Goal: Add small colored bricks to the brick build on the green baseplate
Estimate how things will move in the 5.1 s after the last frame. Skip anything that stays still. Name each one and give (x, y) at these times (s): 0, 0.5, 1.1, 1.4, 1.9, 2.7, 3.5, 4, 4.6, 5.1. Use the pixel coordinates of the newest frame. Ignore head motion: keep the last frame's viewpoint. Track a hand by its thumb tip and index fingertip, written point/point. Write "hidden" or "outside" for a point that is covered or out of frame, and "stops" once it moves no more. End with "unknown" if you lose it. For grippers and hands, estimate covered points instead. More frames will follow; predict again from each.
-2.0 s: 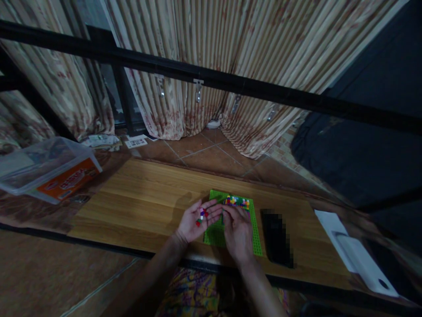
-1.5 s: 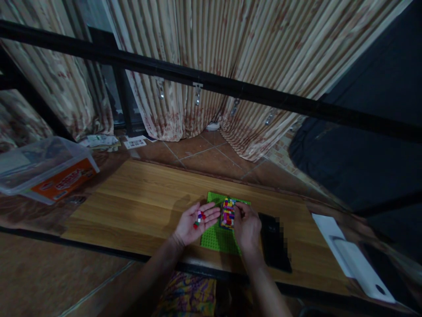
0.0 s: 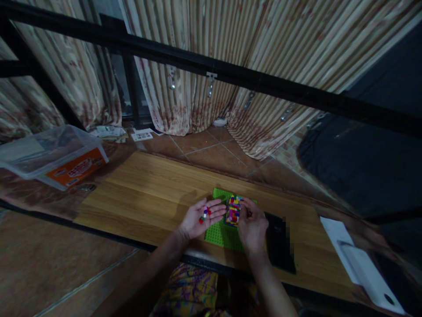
small red brick: (201, 222) (201, 221) (201, 221) (201, 221) (201, 221) (202, 221) (201, 222) (217, 216) (237, 207) (246, 203)
right hand: (245, 205)/(242, 200) (217, 215)/(212, 211) (222, 214)/(218, 210) (246, 209)/(243, 205) (246, 205)/(242, 202) (246, 206)/(244, 201) (223, 216)/(215, 212) (203, 220)/(198, 219) (240, 211)/(237, 208) (249, 205)/(245, 204)

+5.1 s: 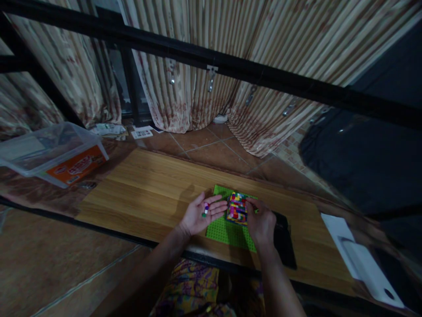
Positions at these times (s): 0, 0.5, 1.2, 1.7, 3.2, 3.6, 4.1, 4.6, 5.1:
right hand: (249, 202)/(245, 201) (252, 204)/(249, 201) (250, 204)/(245, 199) (237, 210)/(231, 204) (255, 204)/(249, 201) (252, 202)/(246, 199) (255, 202)/(249, 196) (248, 204)/(245, 197) (227, 211)/(218, 207)

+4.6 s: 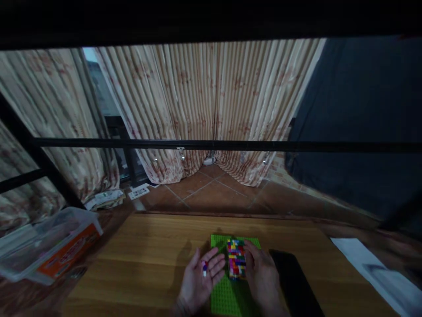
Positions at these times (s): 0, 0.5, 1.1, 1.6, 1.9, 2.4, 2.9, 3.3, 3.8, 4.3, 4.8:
small white brick: (204, 274) (204, 271) (205, 275) (239, 256) (250, 245) (247, 244) (248, 244) (248, 245) hidden hidden hidden
right hand: (248, 252)/(243, 243) (224, 268)/(216, 265) (208, 276)/(202, 275) (243, 262)/(235, 253) (255, 252)/(248, 246) (251, 247)/(245, 246) (253, 248)/(247, 245) (251, 248)/(246, 246) (254, 253)/(245, 246) (257, 258)/(244, 248) (208, 269)/(206, 271)

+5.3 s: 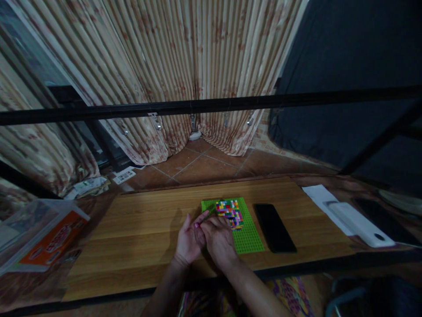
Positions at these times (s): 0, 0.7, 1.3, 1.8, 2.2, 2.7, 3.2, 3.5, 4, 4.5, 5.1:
right hand: (203, 226)/(201, 231) (238, 205)/(237, 202) (238, 203)/(238, 200) (238, 203)/(237, 201) (199, 226)/(195, 226) (217, 218)/(212, 216) (240, 206)/(237, 206) (241, 206)/(237, 205) (241, 203)/(239, 202) stops

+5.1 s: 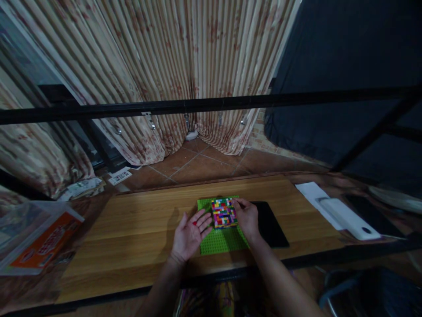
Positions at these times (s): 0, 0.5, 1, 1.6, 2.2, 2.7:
handful of small colored bricks: (194, 224) (194, 224) (195, 224) (197, 229) (206, 231) (216, 233)
left hand: (188, 213)/(204, 211) (188, 212)/(204, 211) (189, 213)/(204, 210) (198, 222)/(199, 219) (205, 222)/(203, 218) (203, 220)/(220, 219)
right hand: (233, 200)/(231, 202) (222, 210)/(217, 208) (258, 216)/(265, 210) (257, 222)/(278, 220) (260, 219)/(282, 215) (222, 235)/(217, 229)

